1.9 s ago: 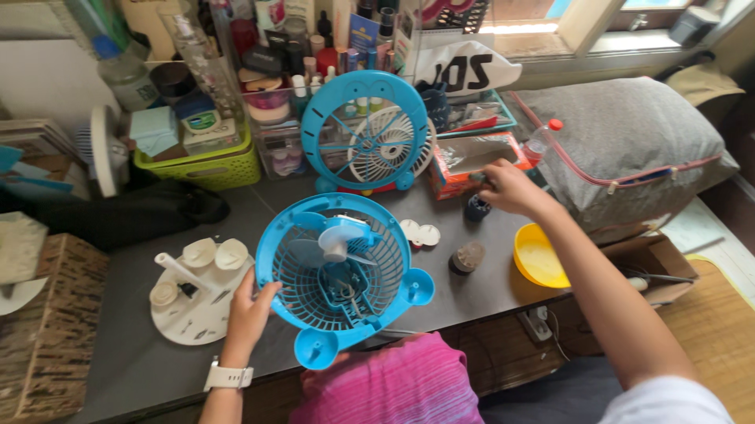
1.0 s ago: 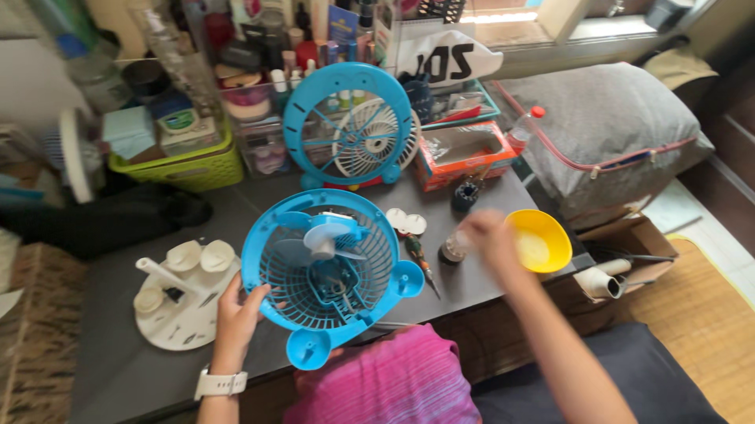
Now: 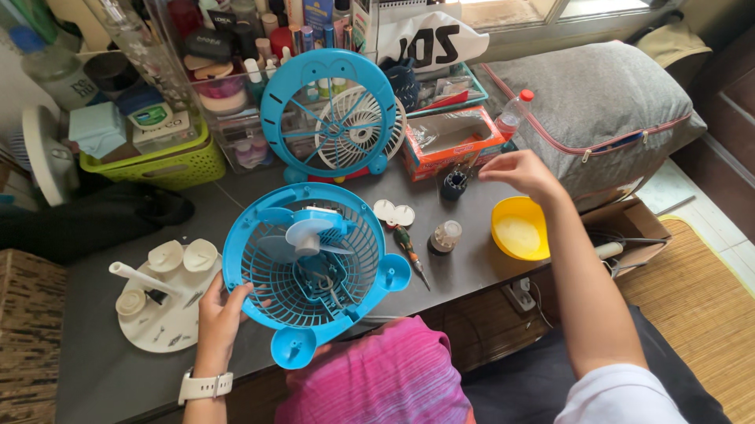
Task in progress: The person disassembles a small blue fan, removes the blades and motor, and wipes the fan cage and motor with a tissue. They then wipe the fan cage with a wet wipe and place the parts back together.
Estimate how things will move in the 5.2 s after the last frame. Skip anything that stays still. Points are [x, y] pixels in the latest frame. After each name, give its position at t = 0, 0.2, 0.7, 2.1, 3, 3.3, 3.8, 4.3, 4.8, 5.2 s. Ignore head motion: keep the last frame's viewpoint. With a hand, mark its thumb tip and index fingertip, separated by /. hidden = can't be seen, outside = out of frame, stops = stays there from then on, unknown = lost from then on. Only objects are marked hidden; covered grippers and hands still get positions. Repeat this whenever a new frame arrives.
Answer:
fan motor with blue mount and translucent blades: [307, 231] [307, 228] [307, 214] [288, 235] [302, 223] [309, 227] [339, 216] [324, 219] [330, 235] [341, 232]
left hand: [248, 286]/[247, 267] [249, 285]/[247, 270] [249, 262]/[252, 271] [256, 276]/[266, 270] [257, 275]/[266, 270] [260, 271]/[238, 270] [281, 234]/[291, 215] [299, 248]/[299, 210] [338, 264]/[308, 216] [341, 267]/[311, 213]
right hand: [486, 178]/[485, 173] [475, 176]/[474, 175] [252, 303]/[251, 299] [351, 210]/[339, 193] [327, 224]/[321, 192] [341, 234]/[334, 200] [361, 230]/[353, 228] [355, 232]/[345, 228] [362, 235]/[362, 229] [384, 228]/[379, 224]

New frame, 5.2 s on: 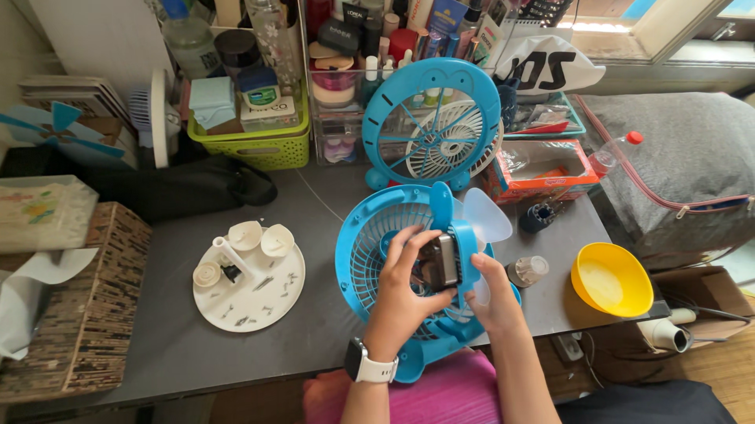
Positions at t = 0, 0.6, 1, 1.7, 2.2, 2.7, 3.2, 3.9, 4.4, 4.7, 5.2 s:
fan motor with blue mount and translucent blades: [455, 256] [474, 243] [472, 242] [477, 245] [479, 249] [473, 253] [406, 241] [419, 257] [424, 258] [428, 264] [422, 259]
left hand: [454, 293]/[438, 232] [422, 252]/[428, 242] [440, 268]/[444, 262] [444, 271]/[447, 264] [442, 270]/[445, 268] [441, 273]/[434, 264] [384, 256]/[398, 244] [405, 251]/[415, 228] [410, 243]/[424, 229] [416, 246]/[428, 231] [422, 249]/[416, 221]
right hand: [482, 258]/[470, 250] [515, 242]/[469, 226] [515, 244]/[466, 228] [522, 247]/[464, 231] [527, 252]/[466, 233] [510, 274]/[479, 241] [408, 275]/[448, 236] [461, 287]/[455, 252] [456, 277]/[465, 244] [472, 284]/[464, 252] [464, 279]/[463, 244]

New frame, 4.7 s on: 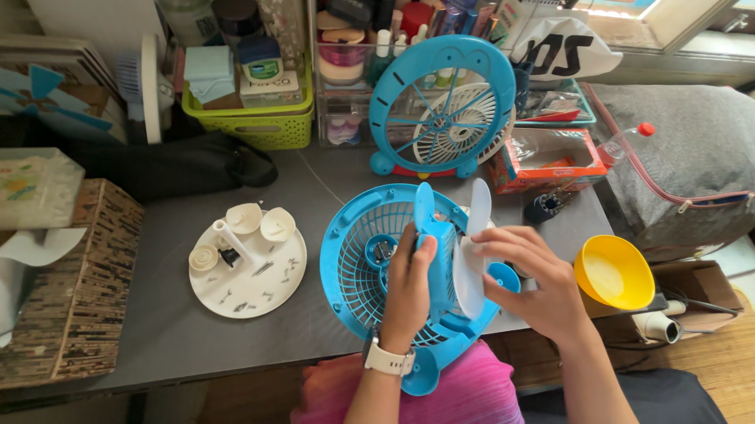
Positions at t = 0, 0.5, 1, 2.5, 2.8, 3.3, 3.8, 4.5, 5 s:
fan motor with blue mount and translucent blades: [444, 261] [439, 257] [436, 247] [429, 247] [442, 252] [447, 253] [462, 259] [453, 252] [425, 233]
left hand: [429, 241]/[441, 225] [436, 244]/[429, 214] [444, 245]/[421, 205] [437, 250]/[414, 203] [445, 258]/[413, 206] [467, 266]/[403, 199] [479, 275]/[395, 208] [475, 259]/[387, 207] [408, 227]/[356, 204]
right hand: [485, 282]/[480, 249] [474, 276]/[474, 239] [487, 270]/[499, 264] [602, 255]/[531, 287] [487, 285]/[476, 252] [483, 282]/[499, 230] [505, 264]/[497, 250] [490, 277]/[486, 263] [453, 252]/[457, 231]

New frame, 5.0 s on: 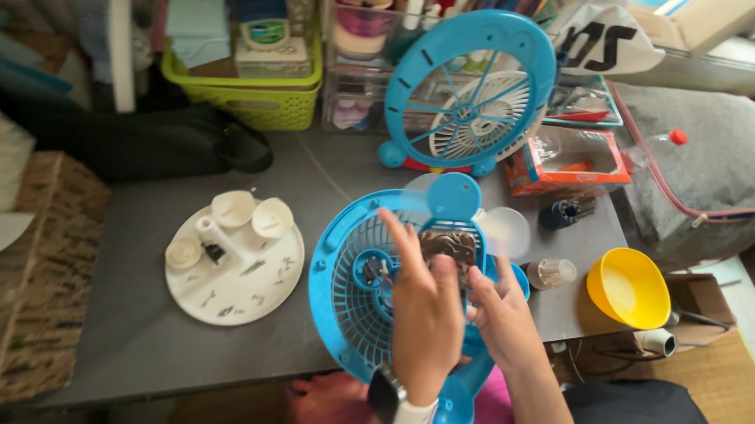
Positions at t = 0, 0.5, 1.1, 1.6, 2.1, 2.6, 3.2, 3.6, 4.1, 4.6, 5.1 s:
blue rear fan cage: [401, 289] [401, 289] [401, 289] [401, 289] [401, 289] [401, 289] [401, 289] [401, 289] [401, 289] [429, 292] [451, 283]
fan motor with blue mount and translucent blades: [451, 250] [454, 265] [458, 270] [456, 272] [456, 270] [457, 270] [468, 270] [479, 269] [486, 257] [511, 256] [534, 266]
left hand: [443, 250]/[375, 212] [430, 270]/[381, 217] [435, 264]/[431, 251] [431, 267]/[427, 247] [431, 264]/[428, 247] [433, 265]/[431, 251] [440, 270]/[439, 257] [447, 281]/[449, 273] [446, 275]/[457, 250] [379, 276]/[386, 259] [407, 303]/[407, 262]
right hand: [475, 270]/[478, 243] [485, 278]/[496, 239] [490, 284]/[479, 252] [489, 282]/[473, 255] [490, 282]/[474, 257] [489, 284]/[476, 255] [494, 289]/[497, 248] [497, 306]/[519, 262] [513, 273]/[502, 246] [536, 279]/[539, 248] [557, 288]/[563, 259]

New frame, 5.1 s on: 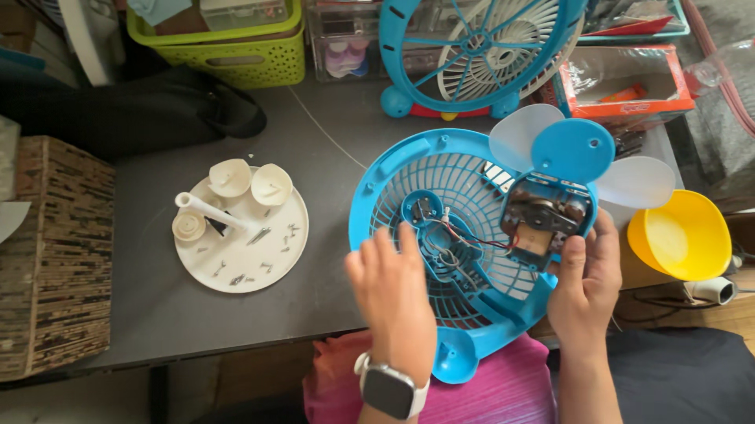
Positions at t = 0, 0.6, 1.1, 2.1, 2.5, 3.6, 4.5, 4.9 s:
blue rear fan cage: [454, 240] [453, 233] [453, 233] [458, 241] [459, 236] [461, 221] stops
fan motor with blue mount and translucent blades: [547, 214] [555, 211] [554, 210] [480, 234] [476, 219] [490, 209] stops
white tissue: [12, 218] [12, 218] [12, 218] [12, 218] [12, 218] outside [558, 359] [602, 404]
left hand: [405, 264]/[401, 222] [427, 242]/[433, 236] [439, 232]/[434, 228] [405, 225]/[414, 187] [413, 223]/[416, 198] outside unknown
right hand: [574, 238]/[583, 204] [580, 232]/[586, 202] [580, 227]/[586, 200] [517, 227]/[507, 195] [501, 209]/[493, 181] [571, 288]/[575, 262] [633, 396]/[620, 348] outside

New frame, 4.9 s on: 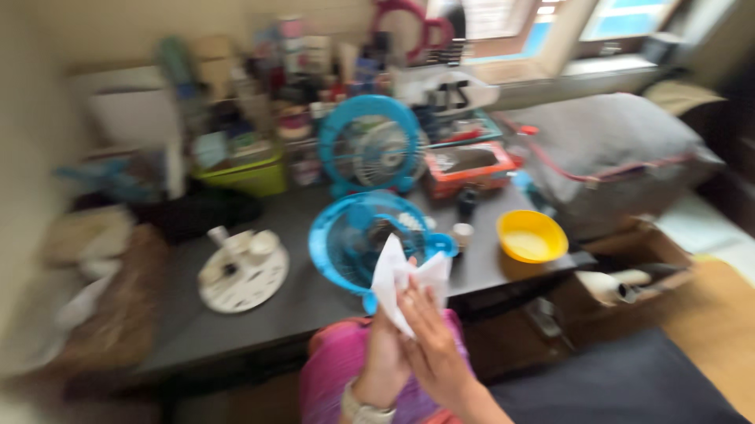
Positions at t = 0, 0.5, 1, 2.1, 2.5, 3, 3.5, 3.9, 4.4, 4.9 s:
white tissue: [407, 280] [560, 297] [566, 212] [520, 234] [547, 224] [562, 217] [546, 221] [539, 214] stops
left hand: [381, 278]/[400, 254] [457, 252]/[450, 221] [485, 234]/[489, 223] [473, 239]/[476, 229] stops
right hand: [413, 339]/[404, 302] [588, 296]/[591, 273] [573, 216]/[574, 201] [526, 242]/[517, 230] [545, 216]/[539, 209] [577, 202]/[566, 199] [540, 203]/[538, 204] [529, 221]/[530, 218] [526, 213]/[534, 221] [513, 208]/[533, 226]

